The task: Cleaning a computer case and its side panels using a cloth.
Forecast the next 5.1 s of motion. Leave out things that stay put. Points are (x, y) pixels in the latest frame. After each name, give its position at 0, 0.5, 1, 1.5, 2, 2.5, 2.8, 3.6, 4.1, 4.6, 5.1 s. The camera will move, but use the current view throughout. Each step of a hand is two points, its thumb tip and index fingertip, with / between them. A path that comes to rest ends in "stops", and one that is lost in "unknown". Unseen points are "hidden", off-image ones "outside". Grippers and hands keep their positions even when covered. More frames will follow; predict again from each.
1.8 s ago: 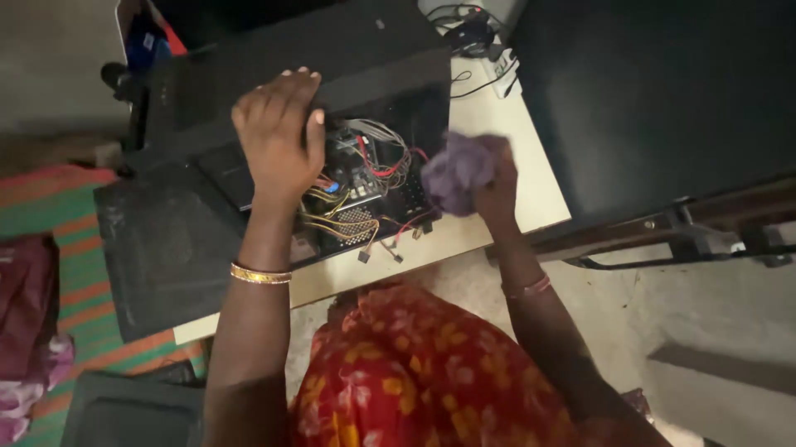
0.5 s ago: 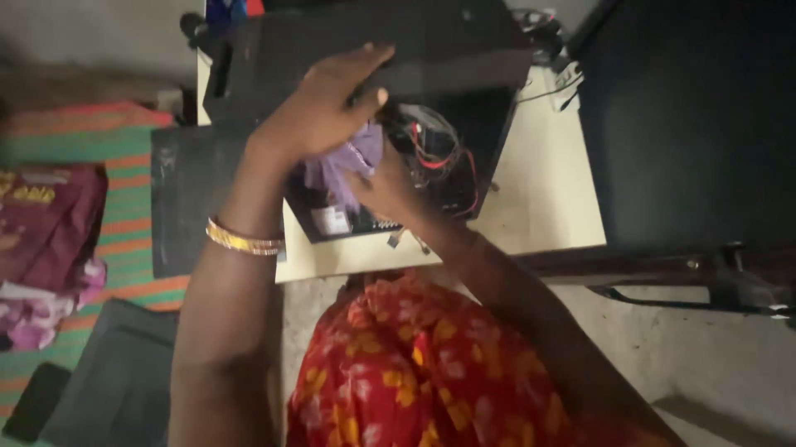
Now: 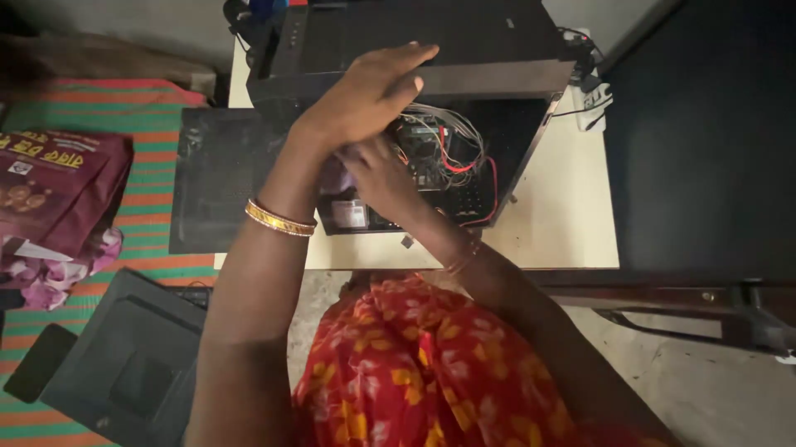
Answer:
purple cloth: (336, 176) (377, 234) (346, 230) (464, 237) (487, 193) (461, 221) (449, 226) (439, 247) (450, 273) (523, 269) (524, 89)
black computer case: (410, 106) (416, 108) (420, 102) (416, 108) (418, 120) (395, 122) (390, 122) (392, 145) (416, 141) (428, 133) (444, 134)
left hand: (416, 88)/(430, 49) (402, 97)/(433, 44) (395, 93)/(415, 41) (357, 113)/(342, 44) (237, 90)/(256, 50) (258, 113)/(254, 47) (351, 96)/(355, 42) (551, 127)/(597, 84) (580, 152)/(634, 123) (583, 136)/(623, 99) (506, 85)/(531, 22)
right hand: (356, 181)/(340, 163) (392, 244)/(369, 232) (359, 228)/(341, 217) (473, 221)/(474, 206) (522, 158)/(537, 148) (498, 191)/(496, 189) (473, 200)/(478, 200) (458, 220)/(463, 210) (449, 252)/(447, 249) (541, 241)/(536, 239) (542, 78)/(558, 44)

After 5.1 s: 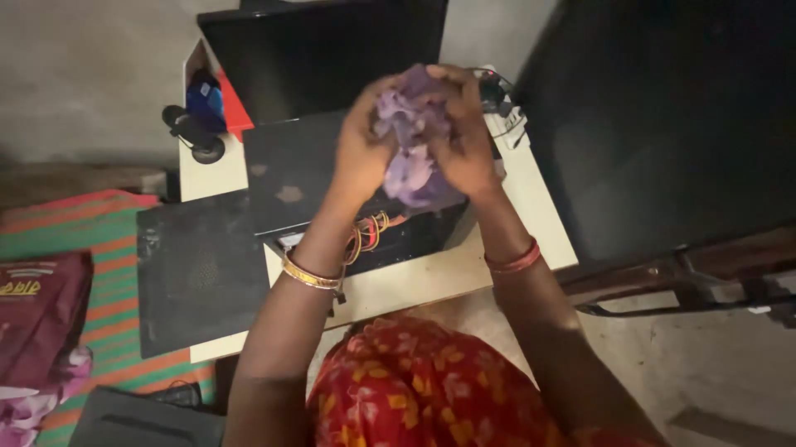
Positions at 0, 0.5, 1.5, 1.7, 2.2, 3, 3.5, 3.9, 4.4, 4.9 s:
purple cloth: (414, 134) (338, 179) (417, 197) (458, 117) (339, 206) (328, 195) (246, 159) (261, 213) (278, 181) (341, 162)
black computer case: (361, 186) (371, 186) (360, 183) (356, 186) (360, 170) (360, 174) (365, 175) (363, 181) stops
left hand: (401, 133)/(404, 82) (322, 193)/(312, 167) (314, 198)/(306, 174) (317, 201)/(308, 176) (301, 201)/(298, 173) (316, 230)/(329, 204) (238, 204)/(251, 177) (244, 252)/(255, 228) (260, 219)/(287, 199) (308, 170)/(331, 164)
right hand: (423, 124)/(425, 96) (361, 195)/(338, 177) (417, 219)/(412, 187) (456, 170)/(450, 139) (348, 245)/(330, 216) (353, 191)/(347, 161) (348, 189)/(346, 175) (349, 189)/(350, 172) (356, 183)/(350, 169) (363, 178)/(358, 143)

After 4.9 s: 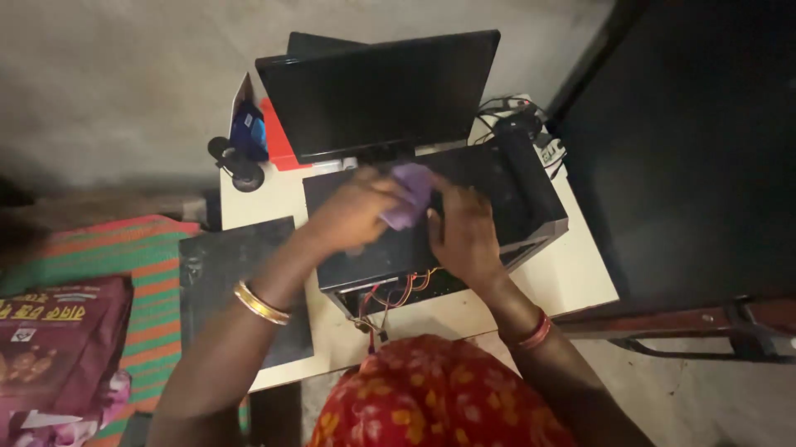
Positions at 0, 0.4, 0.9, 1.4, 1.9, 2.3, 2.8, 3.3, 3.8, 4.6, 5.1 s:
purple cloth: (408, 194) (413, 189) (419, 241) (370, 228) (363, 219) (342, 242) (361, 252) (387, 197) (475, 207) (519, 249) (494, 261)
black computer case: (430, 217) (428, 218) (423, 221) (421, 214) (416, 209) (424, 210) (419, 212) (420, 215) (418, 217) (412, 214) (418, 207)
left hand: (375, 202)/(398, 196) (380, 200)/(402, 199) (403, 279)/(405, 200) (326, 219)/(302, 185) (321, 218)/(301, 180) (323, 229)/(299, 192) (323, 235)/(298, 196) (326, 239)/(300, 200) (328, 238)/(303, 201) (315, 237)/(294, 199) (321, 236)/(302, 200)
right hand: (432, 212)/(430, 179) (449, 205)/(464, 161) (419, 244)/(431, 183) (382, 269)/(376, 209) (387, 235)/(376, 194) (379, 248)/(355, 220) (407, 261)/(382, 232) (405, 226)/(396, 208) (476, 229)/(492, 210) (500, 268)/(494, 246) (505, 266)/(499, 261)

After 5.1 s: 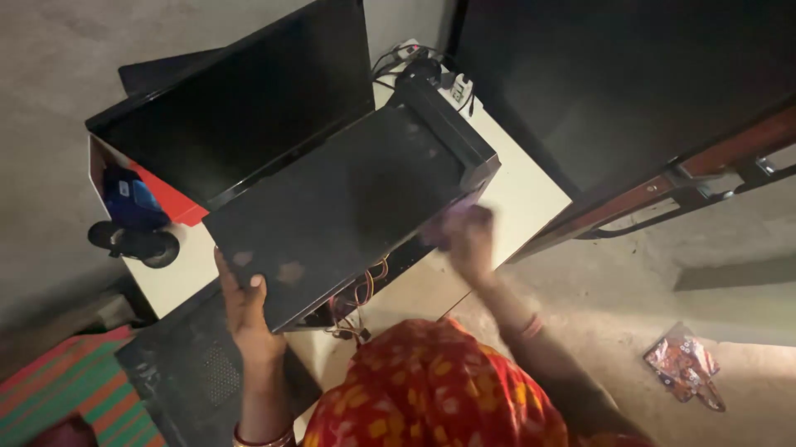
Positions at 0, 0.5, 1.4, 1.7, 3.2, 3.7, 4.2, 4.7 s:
purple cloth: (450, 223) (422, 256) (422, 249) (475, 211) (252, 327) (229, 218) (269, 280) (300, 230)
black computer case: (351, 209) (356, 210) (354, 209) (357, 211) (351, 205) (363, 203) (366, 204) (369, 212)
left hand: (266, 277)/(230, 250) (264, 275)/(231, 248) (272, 280)/(262, 261) (274, 279)/(253, 256) (265, 343)/(249, 332) (237, 246)/(226, 207) (266, 306)/(265, 279) (291, 249)/(316, 228)
right hand: (462, 225)/(454, 222) (434, 249)/(426, 244) (447, 239)/(447, 221) (486, 218)/(491, 196) (353, 306)/(333, 279) (351, 219)/(342, 185) (357, 221)/(346, 193) (357, 229)/(349, 201)

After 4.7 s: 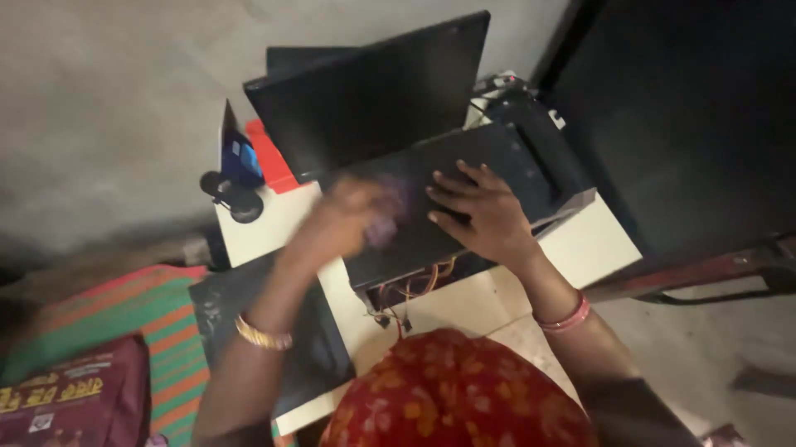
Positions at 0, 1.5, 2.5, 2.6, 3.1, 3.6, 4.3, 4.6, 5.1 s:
purple cloth: (383, 209) (483, 164) (531, 130) (547, 169) (637, 129) (562, 176) (614, 185) (520, 215) (514, 178)
black computer case: (453, 205) (427, 215) (439, 207) (439, 204) (429, 204) (429, 204) (429, 204) (429, 204) (440, 214)
left hand: (371, 224)/(398, 210) (484, 181)/(493, 169) (527, 147)/(551, 139) (539, 169)/(566, 159) (642, 222)/(695, 129) unknown
right hand: (435, 219)/(433, 193) (545, 168)/(553, 137) (581, 174)/(559, 155) (584, 176)/(561, 156) (629, 150)/(622, 124) (564, 164)/(558, 151) (610, 186)/(592, 179) (518, 235)/(485, 239) (485, 201)/(476, 169)

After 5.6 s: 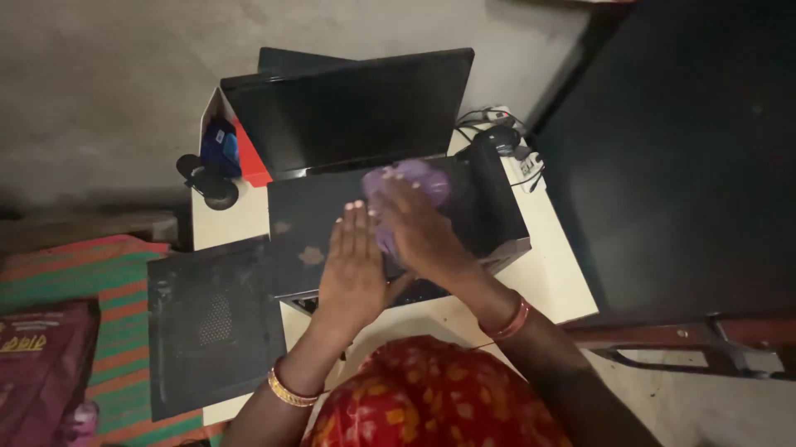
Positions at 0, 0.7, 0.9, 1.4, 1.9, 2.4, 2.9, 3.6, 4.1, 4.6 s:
purple cloth: (405, 196) (395, 192) (379, 196) (412, 183) (427, 204) (421, 197) (419, 205) (426, 202) (311, 207) (316, 202)
left hand: (415, 276)/(371, 213) (346, 230)/(321, 190) (345, 228)/(320, 189) (344, 228)/(322, 190) (341, 223)/(321, 187) (342, 225)/(325, 188) (342, 227)/(327, 189) (340, 231)/(328, 194) (362, 259)/(359, 188) (332, 246)/(341, 243)
right hand: (402, 219)/(386, 188) (386, 199)/(377, 173) (379, 202)/(364, 186) (388, 191)/(393, 159) (430, 224)/(430, 177) (419, 216)/(402, 185) (412, 229)/(398, 189) (419, 233)/(406, 196) (340, 243)/(339, 180) (398, 210)/(400, 183)

